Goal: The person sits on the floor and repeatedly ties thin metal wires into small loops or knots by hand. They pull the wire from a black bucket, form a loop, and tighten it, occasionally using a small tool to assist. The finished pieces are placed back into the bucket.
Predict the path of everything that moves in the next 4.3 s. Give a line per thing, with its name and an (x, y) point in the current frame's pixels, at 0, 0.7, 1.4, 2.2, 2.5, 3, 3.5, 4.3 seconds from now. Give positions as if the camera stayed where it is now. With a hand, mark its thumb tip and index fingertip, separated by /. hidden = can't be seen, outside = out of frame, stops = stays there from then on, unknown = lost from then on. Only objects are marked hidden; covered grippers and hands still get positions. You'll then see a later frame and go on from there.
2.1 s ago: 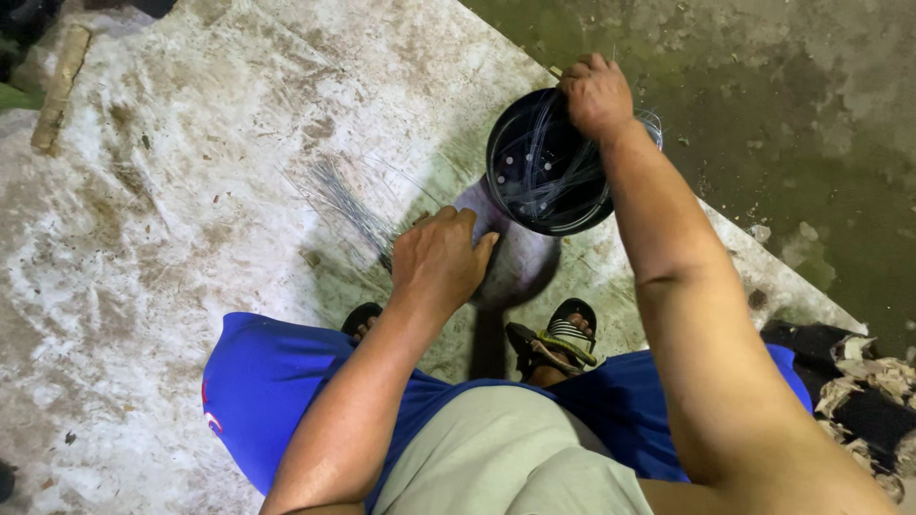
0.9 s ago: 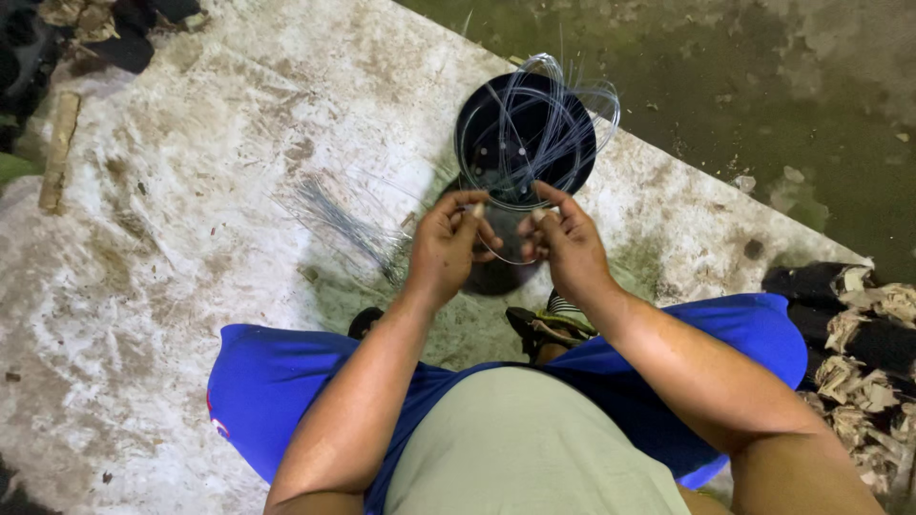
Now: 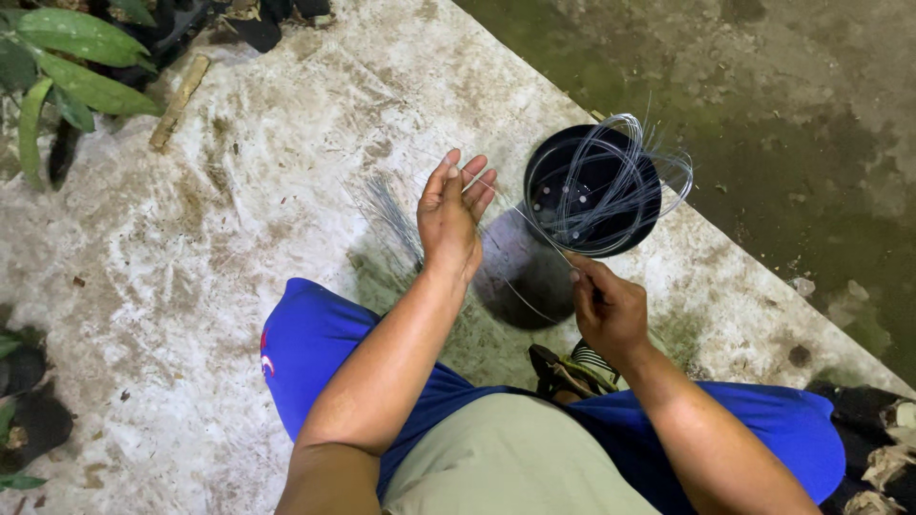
thin metal wire strand: (515, 229) (562, 234) (565, 236) (570, 241) (556, 234) (507, 257) (500, 228) (506, 231)
left hand: (453, 172)/(459, 153) (562, 249)/(568, 233) (559, 248)/(567, 243) (562, 250)/(569, 248) (541, 221)/(552, 224) (482, 182)/(492, 183) (369, 147)/(375, 145) (351, 145)/(362, 153)
right hand: (576, 274)/(569, 256) (577, 230)/(586, 213) (577, 242)/(589, 214) (585, 240)/(586, 223) (568, 245)/(580, 212) (518, 279)/(516, 268) (586, 269)/(594, 264) (613, 273)/(623, 271)

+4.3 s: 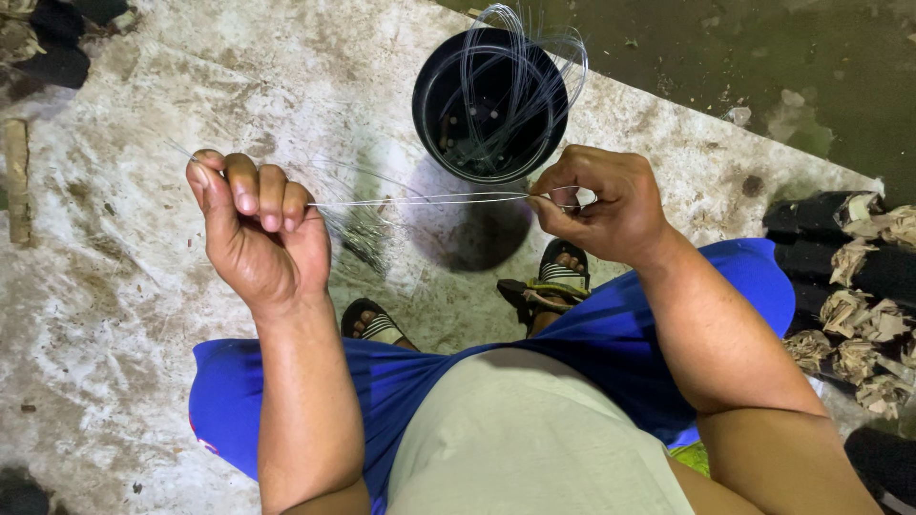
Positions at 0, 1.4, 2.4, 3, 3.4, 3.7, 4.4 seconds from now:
thin metal wire strand: (408, 200) (485, 203) (478, 191) stops
left hand: (201, 177)/(219, 179) (487, 205)/(487, 196) (490, 213)/(485, 235) (494, 219)/(489, 226) (490, 221)/(488, 243) (495, 218)/(487, 221) (493, 221)/(497, 234)
right hand: (534, 198)/(541, 193) (510, 206)/(503, 209) (504, 232)/(504, 217) (514, 218)/(511, 222) (503, 238)/(503, 224) (515, 212)/(510, 218) (506, 227)/(517, 225)

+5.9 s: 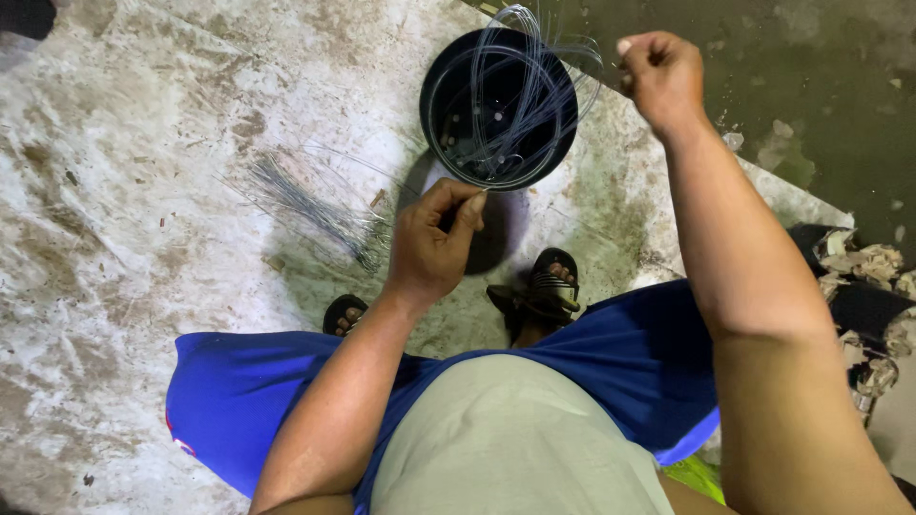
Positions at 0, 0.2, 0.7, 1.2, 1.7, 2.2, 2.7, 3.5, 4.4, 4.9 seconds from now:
thin metal wire strand: (484, 187) (474, 179) (470, 178) (459, 159) (472, 176) (490, 180) (493, 178) (492, 188) (493, 194) (481, 196)
thin metal wire strand: hidden (573, 87) (598, 65) (552, 120) (489, 194) (498, 185) (502, 177) (506, 187) (501, 192) (487, 196)
left hand: (479, 201)/(482, 206) (471, 192)/(471, 196) (468, 191)/(467, 194) (453, 176)/(458, 164) (464, 190)/(465, 175) (480, 195)/(483, 179) (484, 203)/(481, 176) (480, 206)/(478, 193) (483, 209)/(486, 204) (477, 203)/(472, 198)
right hand: (619, 40)/(614, 50) (607, 32)/(612, 38) outside unknown

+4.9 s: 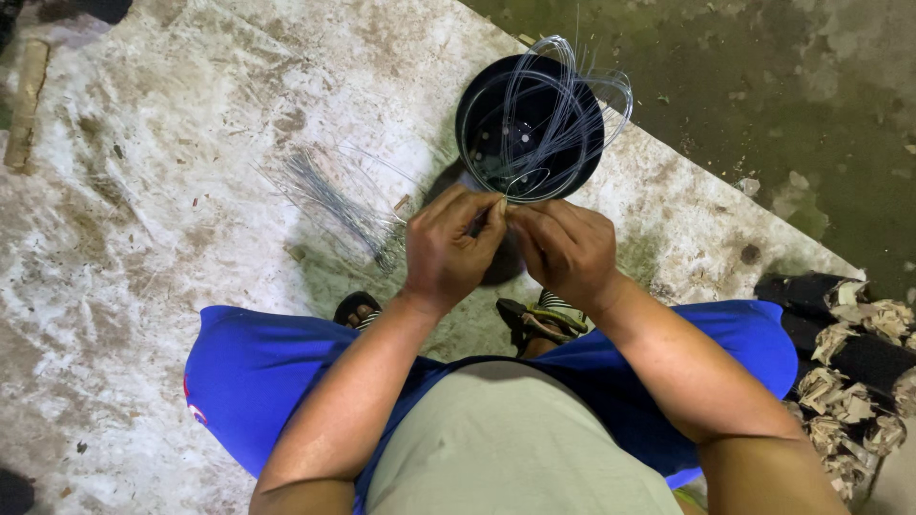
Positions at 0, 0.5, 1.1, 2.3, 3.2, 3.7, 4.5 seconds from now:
thin metal wire strand: (507, 200) (532, 232) (511, 199) (507, 203) (505, 200) (508, 206) (515, 227)
thin metal wire strand: (512, 200) (535, 228) (517, 202) (511, 203) (511, 201) (512, 206) (518, 227)
left hand: (502, 207)/(498, 201) (525, 246)/(522, 239) (503, 202)/(502, 198) (500, 211)/(498, 204) (495, 213)/(497, 201) (495, 217)/(498, 204) (508, 237)/(506, 231)
right hand: (512, 222)/(512, 210) (545, 226)/(542, 219) (525, 220)/(527, 211) (524, 222)/(521, 216) (514, 214)/(511, 216) (516, 220)/(515, 225) (526, 236)/(531, 226)

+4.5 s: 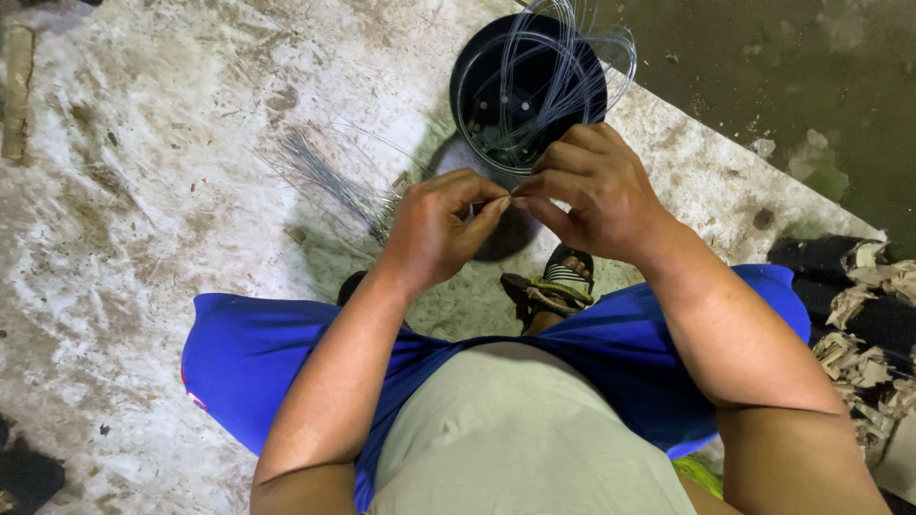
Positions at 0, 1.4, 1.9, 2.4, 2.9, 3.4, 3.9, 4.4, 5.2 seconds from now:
thin metal wire strand: (511, 195) (519, 209) (528, 214) (536, 218) (509, 221) (520, 109) (548, 99) (603, 81) (519, 32)
thin metal wire strand: (514, 195) (522, 209) (531, 214) (539, 218) (512, 221) (524, 109) (554, 102) (610, 87) (529, 36)
rusty pliers with yellow-green handles: (538, 290) (538, 290) (538, 290) (538, 290) (538, 290) (538, 290) (538, 290) (529, 292) (494, 251)
left hand: (503, 205)/(501, 200) (513, 218)/(507, 211) (515, 228)/(518, 216) (524, 235)/(527, 222) (503, 227)/(497, 223) (525, 202)/(514, 163) (498, 181)/(496, 164) (498, 183)/(498, 163) (453, 146)/(448, 131)
right hand: (522, 204)/(527, 193) (528, 215)/(529, 203) (541, 221)/(534, 227) (542, 229)/(536, 237) (523, 229)/(521, 215) (534, 177)/(522, 176) (521, 190)/(516, 180) (529, 305)/(549, 280) (496, 267)/(511, 247)

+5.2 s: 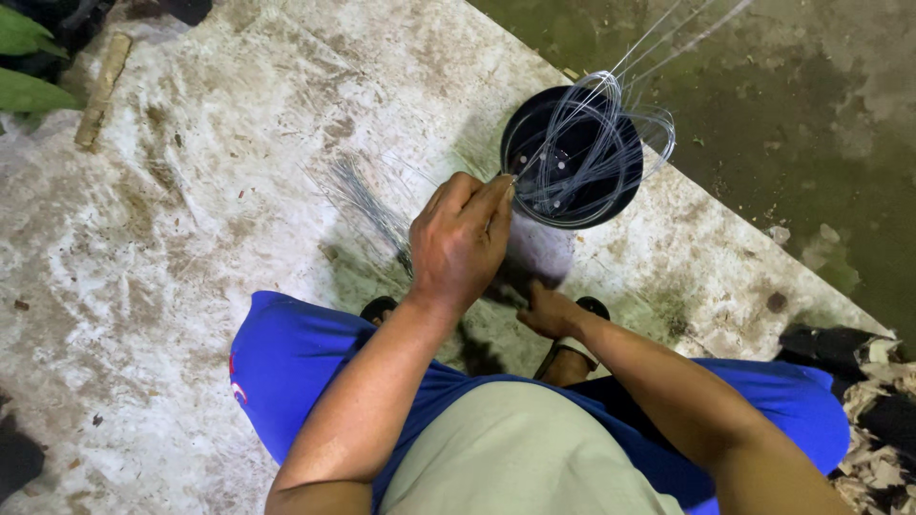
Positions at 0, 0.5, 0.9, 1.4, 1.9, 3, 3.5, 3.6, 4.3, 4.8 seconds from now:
rusty pliers with yellow-green handles: (515, 296) (551, 214) (545, 222) (540, 226) (539, 227) (545, 236) stops
left hand: (509, 192)/(507, 178) (495, 182)/(491, 170) (500, 188)/(498, 180) (499, 192)/(495, 186) (499, 195)/(497, 186) (496, 197)/(507, 204) (511, 197)/(503, 175) stops
right hand: (514, 312)/(530, 295) (550, 266)/(540, 251) (546, 273)/(538, 260) (545, 276)/(543, 272) (540, 278)/(537, 273) (543, 280)/(538, 259) (551, 272)/(548, 258) (547, 275)/(545, 259) (545, 280)/(540, 270) (546, 282)/(527, 261)

